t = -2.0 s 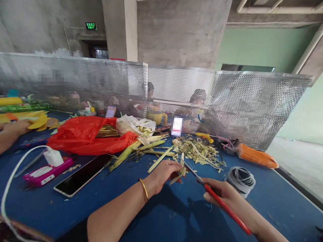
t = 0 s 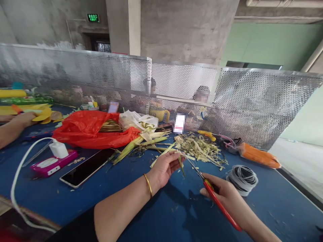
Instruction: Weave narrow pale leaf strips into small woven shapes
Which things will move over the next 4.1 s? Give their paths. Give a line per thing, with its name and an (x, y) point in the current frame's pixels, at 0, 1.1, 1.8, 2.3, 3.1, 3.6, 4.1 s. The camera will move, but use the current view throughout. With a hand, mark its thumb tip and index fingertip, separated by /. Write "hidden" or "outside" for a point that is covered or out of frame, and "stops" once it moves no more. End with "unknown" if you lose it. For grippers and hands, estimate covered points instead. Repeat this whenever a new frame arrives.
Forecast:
red and yellow handled scissors: (207, 184) (207, 181) (197, 191) stops
small woven leaf shape: (180, 158) (179, 162) (187, 161) (187, 166) (190, 170) (188, 166) (188, 171)
left hand: (180, 154)/(179, 153) (175, 152)/(181, 157) (191, 163)/(189, 154) (195, 170)/(193, 159) (197, 172)/(191, 166) (192, 166)/(188, 162) (195, 171)/(191, 170)
right hand: (200, 190)/(198, 182) (203, 184)/(206, 176) (195, 169)/(194, 164) (190, 166)/(190, 165) (191, 166)/(194, 166) (190, 169)/(191, 173) (192, 170)/(193, 178)

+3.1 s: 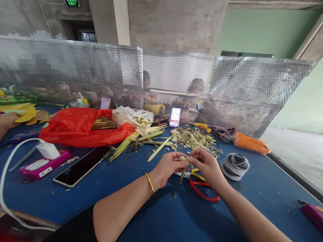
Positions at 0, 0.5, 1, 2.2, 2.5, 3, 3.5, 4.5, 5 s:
small woven leaf shape: (186, 161) (184, 157) (184, 162) (182, 160) (181, 159) (181, 161) (186, 157) (190, 155) (192, 154)
left hand: (193, 163)/(187, 158) (188, 157)/(184, 154) (191, 162)/(187, 161) (187, 156)/(184, 156) (182, 152)/(182, 152) (183, 154)/(182, 152) (180, 147)/(185, 156) (192, 161)/(189, 164) (194, 166)/(188, 169)
right hand: (188, 157)/(190, 157) (186, 160)/(188, 164) (188, 161)/(190, 169) (190, 155)/(188, 162) (186, 159)/(187, 168) (181, 168)/(187, 173) (187, 157)/(190, 167) (188, 158)/(189, 160) (189, 157)/(193, 162)

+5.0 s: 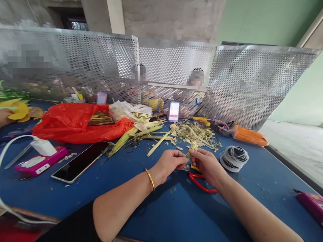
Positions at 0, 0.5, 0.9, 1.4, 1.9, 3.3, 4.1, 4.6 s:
small woven leaf shape: (192, 148) (194, 141) hidden hidden hidden hidden hidden hidden
long pale green leaf: (158, 143) (158, 143) (158, 143) (165, 136) (180, 161) (180, 183) (181, 183) (179, 177)
left hand: (194, 159)/(187, 162) (173, 141)/(172, 141) (161, 135)/(163, 136) (164, 141)/(163, 144) (188, 160)/(184, 164) (195, 163)/(186, 165) (191, 159)/(187, 162) (186, 156)/(184, 159)
right hand: (189, 151)/(193, 156) (195, 145)/(193, 149) (204, 175)/(195, 165) (205, 171)/(196, 158) (192, 160)/(185, 156) (188, 152)/(193, 161) (187, 156)/(189, 159) (195, 159)/(193, 142)

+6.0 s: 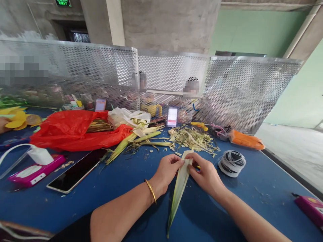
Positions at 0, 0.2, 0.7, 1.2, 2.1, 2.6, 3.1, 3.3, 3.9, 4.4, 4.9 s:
red and yellow handled scissors: (196, 169) (196, 169) (196, 169) (194, 169) (199, 160) (199, 162) (200, 158) (199, 158) (194, 170) stops
long pale green leaf: (179, 187) (177, 185) (170, 186) (164, 180) (160, 171) (160, 176) (160, 177) (160, 177) (173, 181) (175, 171) (181, 176)
left hand: (186, 161)/(183, 164) (185, 160)/(182, 164) (184, 158)/(181, 162) (181, 151)/(180, 157) (174, 144)/(174, 151) (180, 148)/(178, 154) (179, 150)/(179, 154) (177, 151)/(178, 153) (183, 152)/(180, 153) (182, 145)/(177, 146) (182, 144)/(182, 149)
right hand: (192, 167)/(187, 161) (189, 164)/(193, 169) (192, 165)/(192, 163) (203, 172)/(191, 160) (196, 168)/(192, 155) (195, 170)/(190, 157) (195, 164)/(193, 155) (194, 164)/(193, 154) (187, 156)/(191, 153) (181, 142)/(183, 145) (180, 144)/(183, 147)

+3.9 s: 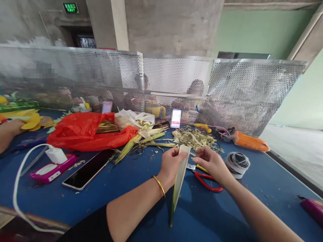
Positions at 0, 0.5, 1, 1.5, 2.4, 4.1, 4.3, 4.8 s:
long pale green leaf: (179, 180) (181, 171) (186, 176) (187, 176) (187, 176) (182, 171) (183, 174) (184, 177)
narrow pale leaf strip: hidden hidden hidden hidden hidden (225, 173) (204, 171) (202, 170)
left hand: (188, 153)/(185, 154) (187, 146)/(182, 147) (187, 146)/(186, 150) (187, 146)/(187, 152) (185, 145)/(182, 153) (182, 142)/(181, 150) (189, 148)/(187, 156) (192, 150)/(182, 157)
right hand: (192, 157)/(195, 154) (186, 143)/(188, 146) (185, 145)/(188, 148) (187, 146)/(190, 149) (185, 146)/(189, 151) (221, 152)/(217, 153) (186, 140)/(189, 145) (186, 146)/(189, 152)

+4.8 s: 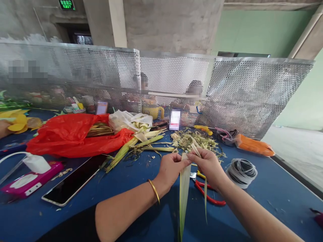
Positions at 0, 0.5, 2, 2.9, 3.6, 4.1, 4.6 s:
long pale green leaf: (184, 191) (181, 190) (183, 193) (176, 191) (192, 188) (206, 192) (236, 204)
narrow pale leaf strip: (205, 183) (208, 183) (202, 171) (199, 165) (201, 159) (214, 166) (229, 174)
narrow pale leaf strip: hidden hidden hidden hidden hidden (174, 161) (183, 186)
left hand: (193, 158)/(182, 166) (188, 153)/(190, 160) (187, 155)/(188, 160) (184, 152)/(185, 156) (185, 153)/(187, 160) (165, 144)/(169, 146) (180, 147)/(181, 152)

